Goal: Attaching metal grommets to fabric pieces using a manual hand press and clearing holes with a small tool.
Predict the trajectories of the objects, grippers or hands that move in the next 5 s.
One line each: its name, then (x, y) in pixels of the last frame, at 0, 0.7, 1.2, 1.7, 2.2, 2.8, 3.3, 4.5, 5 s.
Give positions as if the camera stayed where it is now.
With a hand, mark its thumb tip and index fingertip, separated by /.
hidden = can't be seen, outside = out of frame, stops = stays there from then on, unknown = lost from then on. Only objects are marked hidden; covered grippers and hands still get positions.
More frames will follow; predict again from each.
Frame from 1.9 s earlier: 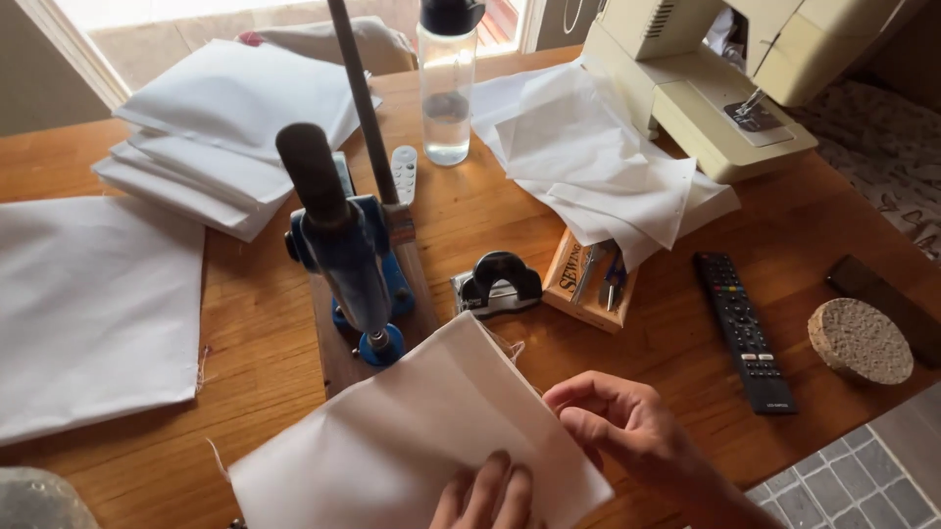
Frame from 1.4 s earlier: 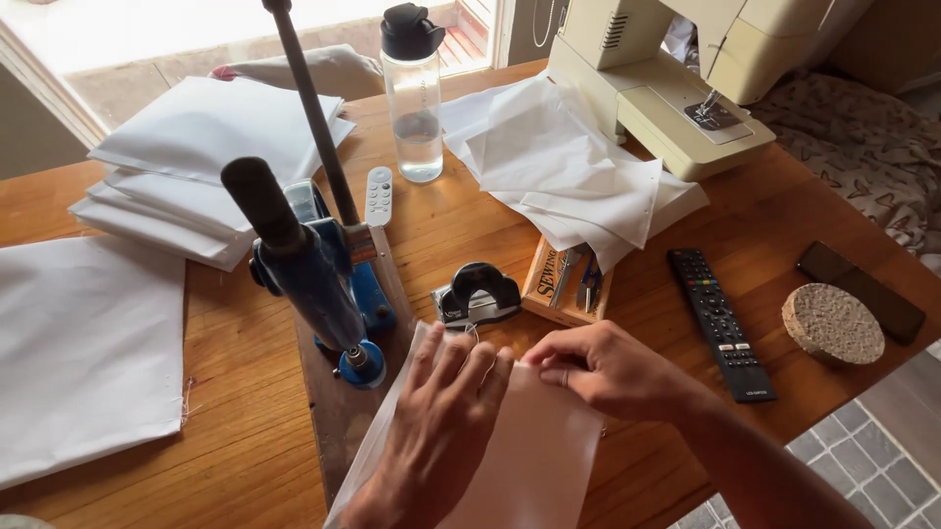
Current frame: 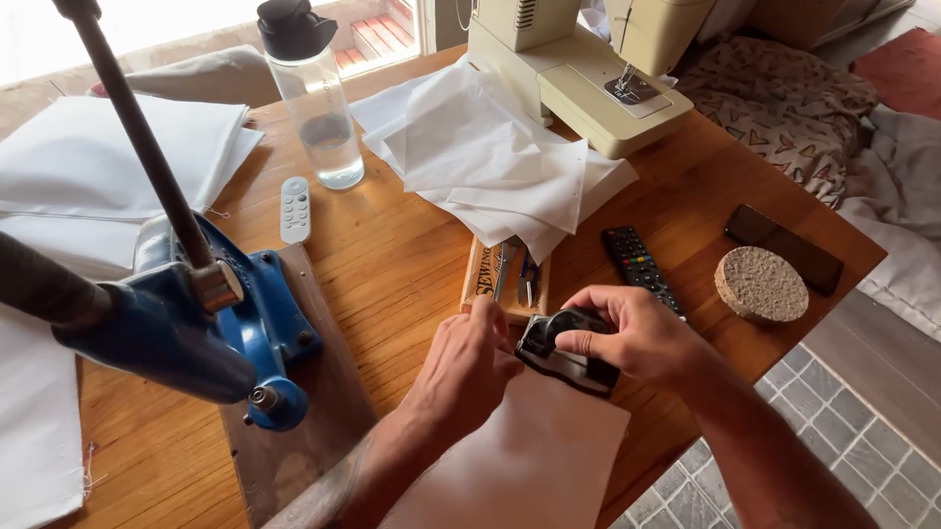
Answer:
white hemmed fabric piece: (515, 463) (533, 446) (531, 462) (525, 465) (523, 468) (529, 468) (521, 468) (619, 375) (657, 360)
black metal hole punch: (568, 350) (518, 314) (501, 351) (509, 370) (509, 370) (509, 367) (459, 326) stops
left hand: (510, 366)/(499, 341) (480, 358)/(465, 345) (467, 382)/(445, 369) (459, 399)/(465, 367) (426, 410)/(448, 357) (504, 395)/(481, 375) (452, 357)/(432, 355) (605, 378)/(597, 353) (608, 387)/(616, 345)
right hand: (559, 340)/(556, 327) (516, 317)/(505, 301) (502, 357)/(487, 338) (554, 363)/(529, 330) (558, 379)/(556, 370) (558, 376)/(565, 374) (572, 397)/(575, 400) (601, 392)/(622, 379) (642, 453)/(611, 372)

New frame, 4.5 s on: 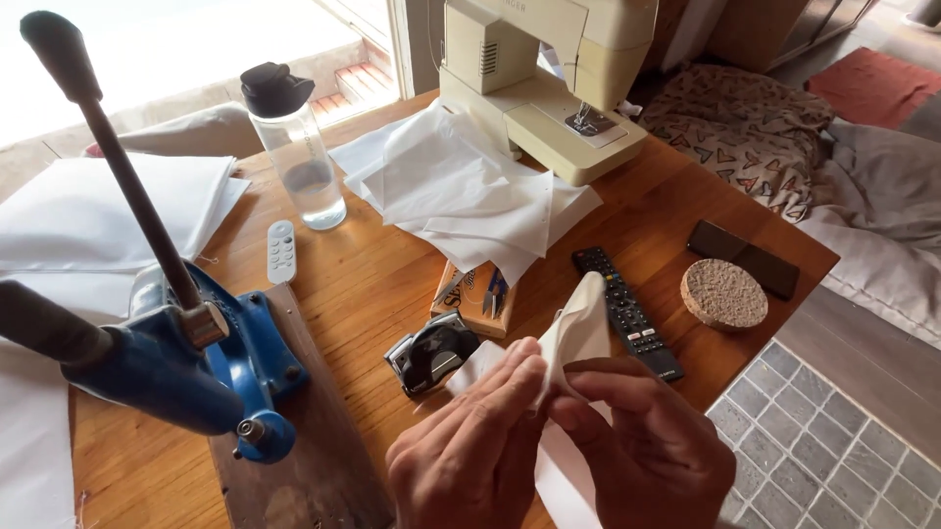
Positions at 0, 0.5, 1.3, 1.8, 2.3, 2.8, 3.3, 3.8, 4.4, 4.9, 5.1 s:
white hemmed fabric piece: (566, 382) (597, 365) (587, 433) (596, 429) (609, 434) (604, 435) (603, 437) (640, 433) (521, 468) (506, 472) (501, 467)
left hand: (550, 384)/(540, 362) (558, 393)/(560, 354) (526, 365)/(544, 373) (528, 359)/(546, 372) (545, 368)/(565, 365) (546, 368)/(569, 366) (544, 371)/(563, 379) (529, 373)/(536, 352) (426, 417)/(444, 380) (395, 437)/(415, 415) (410, 421)/(398, 390)
right hand: (555, 400)/(574, 387) (588, 451)/(558, 379) (627, 357)/(613, 347) (680, 351)/(662, 350) (683, 345)/(683, 375) (685, 351)/(698, 388) (678, 353)/(689, 381) (697, 308)/(649, 338) (555, 370)/(541, 354) (525, 380)/(518, 375) (516, 380)/(517, 374)

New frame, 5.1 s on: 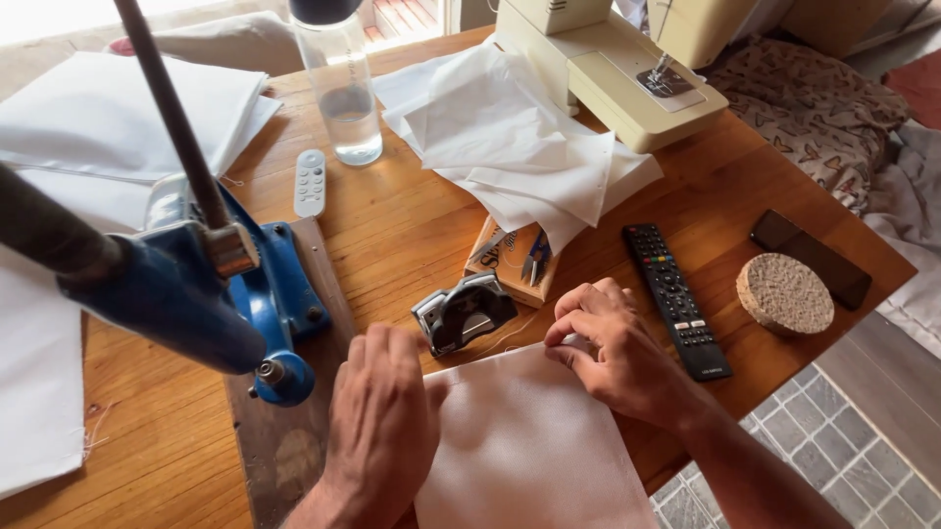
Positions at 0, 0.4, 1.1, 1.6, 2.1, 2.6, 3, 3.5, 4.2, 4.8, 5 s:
black metal hole punch: (463, 313) (484, 308) (495, 338) (496, 341) (488, 345) (490, 346) stops
left hand: (432, 383)/(422, 349) (484, 308)/(480, 300) (483, 334)/(488, 336) (494, 352)/(493, 324) (471, 401)/(477, 317) (463, 406)/(471, 305) (445, 401)/(424, 385) (447, 375)/(429, 387) (447, 372)/(439, 385) (435, 368)/(442, 378) (433, 370)/(445, 370)

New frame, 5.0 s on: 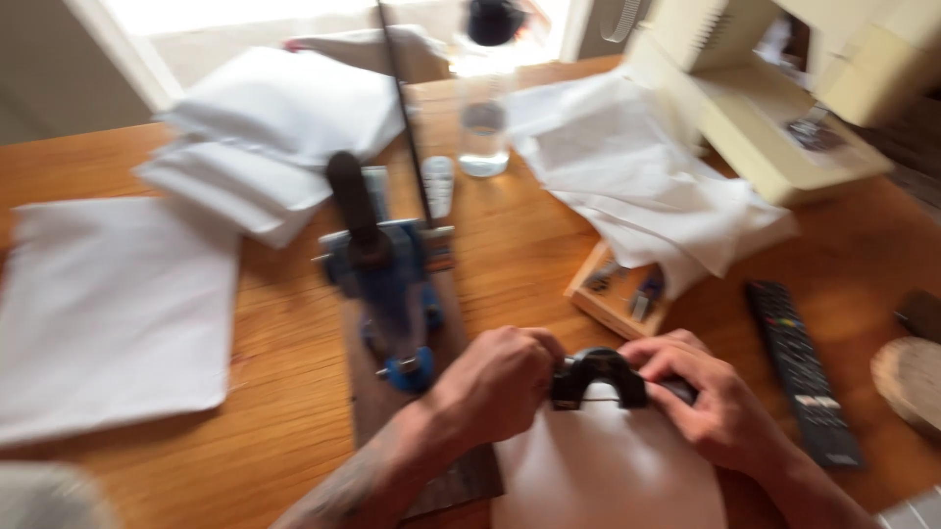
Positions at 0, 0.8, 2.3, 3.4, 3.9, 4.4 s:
white hemmed fabric piece: (606, 473) (603, 456) outside (613, 510) (611, 501) (625, 522)
black metal hole punch: (597, 381) (608, 373) (425, 447) (601, 394) (590, 395) hidden
left hand: (534, 386)/(544, 389) (528, 380)/(554, 371) (348, 520)/outside (555, 407)/(549, 406) (557, 377)/(564, 376) (658, 344)/(658, 337)
right hand: (647, 386)/(650, 393) (646, 384)/(643, 385) (486, 455)/(480, 460) (660, 407)/(661, 404) (592, 330)/(574, 333) (542, 335)/(548, 342)

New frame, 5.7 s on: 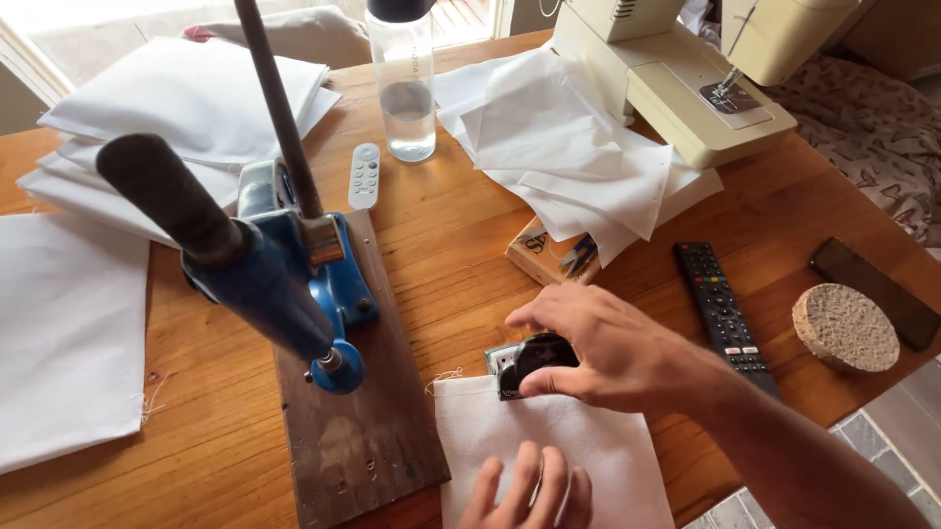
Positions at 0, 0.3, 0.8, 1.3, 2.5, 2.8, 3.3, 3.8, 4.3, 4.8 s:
white hemmed fabric piece: (551, 456) (553, 461) (551, 446) (565, 459) (567, 466) (563, 460) (572, 468) (574, 476) stops
black metal hole punch: (531, 364) (530, 362) (521, 311) (521, 311) (521, 311) (521, 311) (536, 324) (547, 348) (551, 352) (555, 346)
left hand: (583, 474)/(567, 482) (580, 478)/(574, 470) (559, 475)/(553, 448) (503, 387)/(498, 383) (495, 398)/(499, 365) (497, 398)/(498, 391) (502, 394)/(495, 383) (509, 393)/(483, 377) (513, 389)/(476, 378) (515, 411)/(490, 385)
right hand: (523, 374)/(511, 323) (528, 370)/(517, 339) (568, 317)/(571, 300) (609, 393)/(624, 386) (614, 386)/(602, 355) (597, 380)/(590, 347) (550, 337)/(533, 293) (563, 353)/(546, 315) (572, 344)/(554, 317) (578, 341)/(563, 312)

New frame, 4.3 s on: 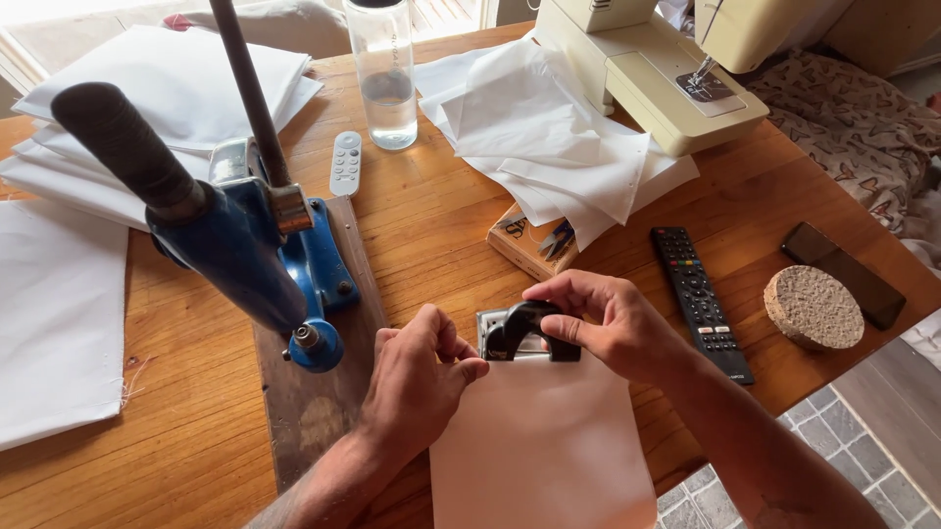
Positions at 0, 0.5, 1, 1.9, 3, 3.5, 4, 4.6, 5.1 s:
white hemmed fabric piece: (540, 448) (540, 448) (545, 452) (540, 453) (552, 455) (556, 451) (551, 456) (561, 458) (566, 458)
black metal hole punch: (526, 332) (530, 327) (531, 324) (534, 341) (539, 346) (541, 354) (542, 355) (547, 360) (549, 359)
left hand: (488, 368)/(452, 357) (491, 390)/(466, 364) (499, 396)/(484, 390) (486, 365)/(481, 379) (492, 363)/(487, 366) (502, 370)/(500, 372) (504, 368)/(498, 380) (509, 379)/(499, 383) (511, 374)/(502, 379)
right hand: (544, 322)/(528, 297) (550, 319)/(536, 293) (563, 326)/(553, 298) (550, 331)/(532, 309) (593, 349)/(599, 355) (597, 353)/(609, 356) (589, 363)/(601, 361) (591, 362)/(616, 365) (597, 361)/(626, 363)

